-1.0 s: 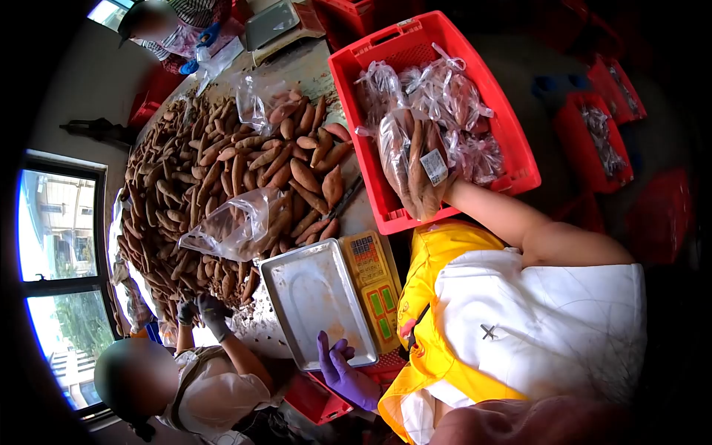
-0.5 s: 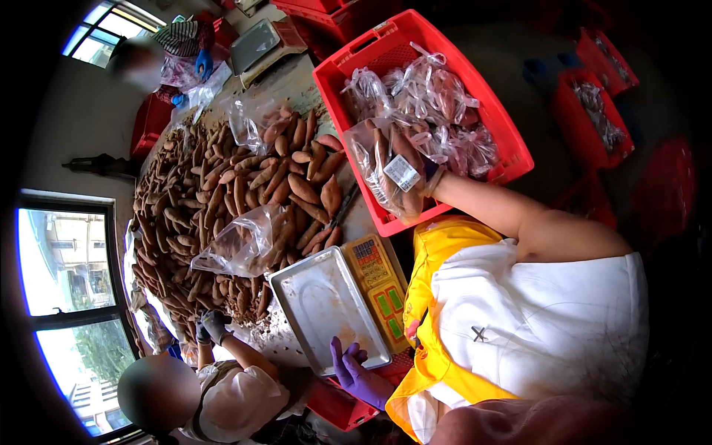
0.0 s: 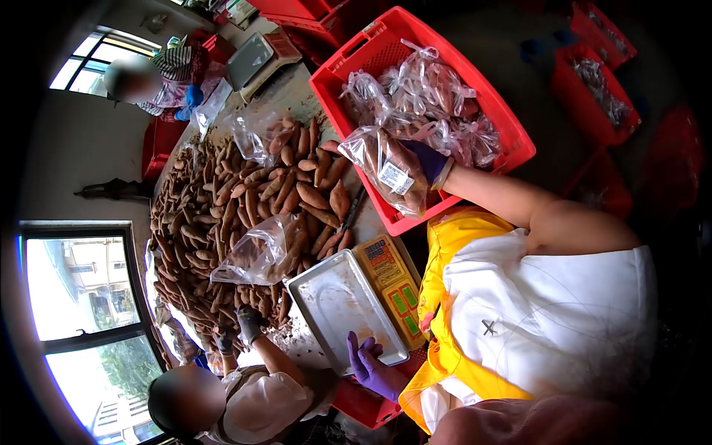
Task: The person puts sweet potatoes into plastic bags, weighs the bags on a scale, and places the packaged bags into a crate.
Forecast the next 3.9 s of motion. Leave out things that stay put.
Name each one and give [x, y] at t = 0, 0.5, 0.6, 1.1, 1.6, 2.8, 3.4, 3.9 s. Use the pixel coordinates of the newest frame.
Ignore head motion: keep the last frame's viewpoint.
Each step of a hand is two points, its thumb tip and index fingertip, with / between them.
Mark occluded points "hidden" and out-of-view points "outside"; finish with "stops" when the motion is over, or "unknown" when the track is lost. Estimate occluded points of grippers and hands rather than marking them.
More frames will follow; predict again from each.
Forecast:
tied bag of sweet potatoes with white label: [387, 170] [391, 163] [391, 162] [392, 162] [399, 160] hidden hidden hidden
open clear plastic bag of sweet potatoes: [264, 251] [264, 251] [264, 251] [264, 251] [264, 251] [233, 340] [334, 326] [334, 326]
left hand: [361, 351]/[353, 339] [361, 343]/[355, 330] [361, 342]/[355, 329] [360, 337]/[352, 325] [360, 333]/[353, 321] [362, 395]/[352, 393] [368, 372]/[345, 387] [339, 358]/[299, 379]
right hand: [390, 166]/[377, 148] [397, 138]/[381, 143] [395, 140]/[380, 144] [397, 146]/[386, 147] [408, 137]/[399, 139] [211, 350]/[220, 347] [308, 295]/[282, 284] [300, 274]/[284, 257]

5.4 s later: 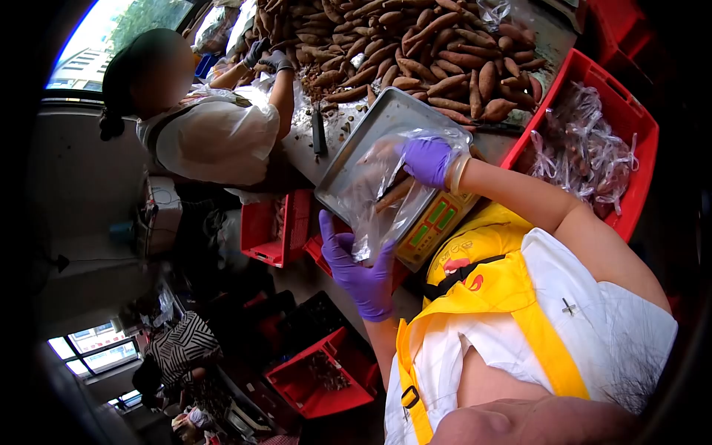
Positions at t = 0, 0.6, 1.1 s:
left hand: [371, 239]/[332, 220] [349, 246]/[363, 226] [361, 190]/[359, 168]
right hand: [408, 166]/[399, 156] [449, 138]/[456, 105] [392, 173]/[363, 159]

